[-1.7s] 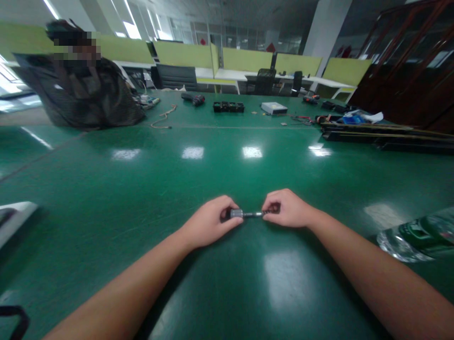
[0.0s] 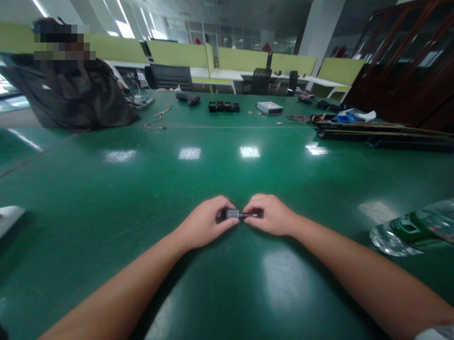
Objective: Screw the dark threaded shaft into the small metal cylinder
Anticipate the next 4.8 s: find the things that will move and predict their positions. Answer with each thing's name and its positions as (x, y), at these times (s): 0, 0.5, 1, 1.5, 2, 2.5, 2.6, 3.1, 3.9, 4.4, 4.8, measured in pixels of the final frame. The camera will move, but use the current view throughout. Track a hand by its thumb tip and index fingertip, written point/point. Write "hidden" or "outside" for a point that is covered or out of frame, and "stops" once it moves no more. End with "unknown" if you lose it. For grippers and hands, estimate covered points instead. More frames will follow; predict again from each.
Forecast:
right hand: (246, 220)/(244, 218) (249, 220)/(246, 218) (252, 221)/(249, 218) (254, 220)/(251, 218) (257, 219)/(254, 217) (259, 219)/(257, 217) (260, 219)/(257, 217) (265, 217)/(261, 215) (247, 222)/(242, 214) (246, 220)/(242, 218) (249, 220)/(244, 218)

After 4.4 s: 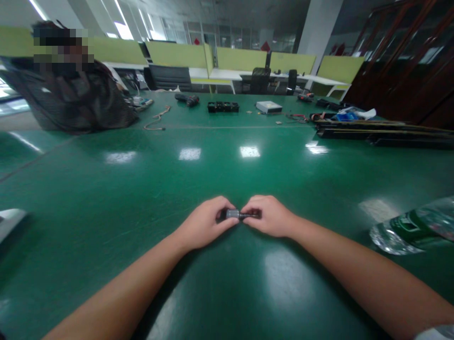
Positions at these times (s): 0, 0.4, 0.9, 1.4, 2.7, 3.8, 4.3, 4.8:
right hand: (246, 221)/(242, 218) (249, 221)/(244, 218) (251, 220)/(246, 218) (254, 219)/(250, 218) (261, 218)/(258, 215) (245, 220)/(241, 217) (247, 220)/(242, 217) (250, 220)/(246, 218)

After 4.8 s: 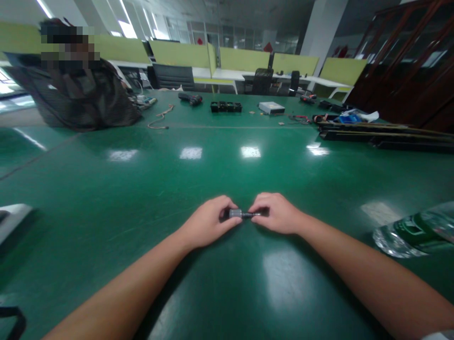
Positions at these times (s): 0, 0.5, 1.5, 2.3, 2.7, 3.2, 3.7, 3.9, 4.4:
right hand: (253, 219)/(249, 217) (257, 218)/(252, 217) (266, 216)/(261, 215) (257, 218)/(250, 207) (248, 220)/(243, 216) (246, 220)/(242, 217) (248, 220)/(244, 217) (250, 219)/(244, 217) (255, 220)/(250, 218)

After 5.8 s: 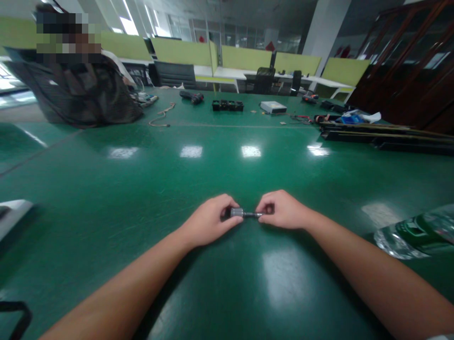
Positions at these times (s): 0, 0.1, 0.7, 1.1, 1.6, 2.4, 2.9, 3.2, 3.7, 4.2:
right hand: (261, 220)/(258, 217) (262, 220)/(259, 217) (267, 218)/(264, 214) (256, 222)/(246, 213) (249, 220)/(244, 214) (252, 220)/(249, 217) (256, 218)/(252, 217) (257, 218)/(253, 216) (260, 218)/(257, 217) (267, 214)/(263, 212)

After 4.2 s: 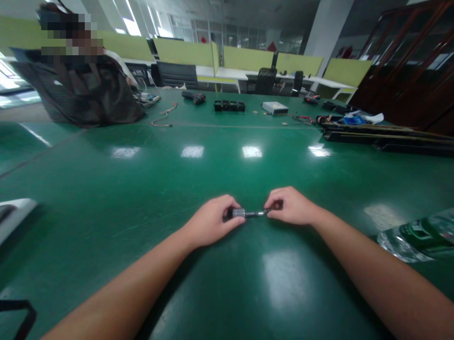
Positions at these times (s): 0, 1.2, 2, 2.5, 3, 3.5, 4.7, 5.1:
right hand: (269, 215)/(266, 213) (251, 218)/(247, 216) (254, 220)/(250, 217) (257, 219)/(252, 217) (260, 220)/(255, 217) (262, 220)/(258, 218) (269, 220)/(266, 217) (274, 216)/(270, 213)

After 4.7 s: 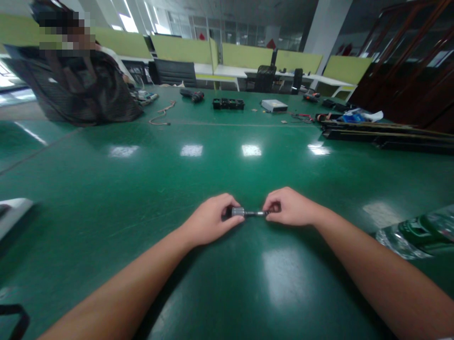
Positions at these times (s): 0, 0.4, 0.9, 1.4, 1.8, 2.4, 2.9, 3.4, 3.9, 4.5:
right hand: (268, 218)/(265, 216) (273, 215)/(269, 211) (267, 217)/(263, 216) (256, 221)/(248, 214) (252, 218)/(246, 214) (254, 219)/(250, 216) (257, 218)/(253, 215) (261, 217)/(257, 214) (264, 216)/(260, 214) (272, 213)/(269, 209)

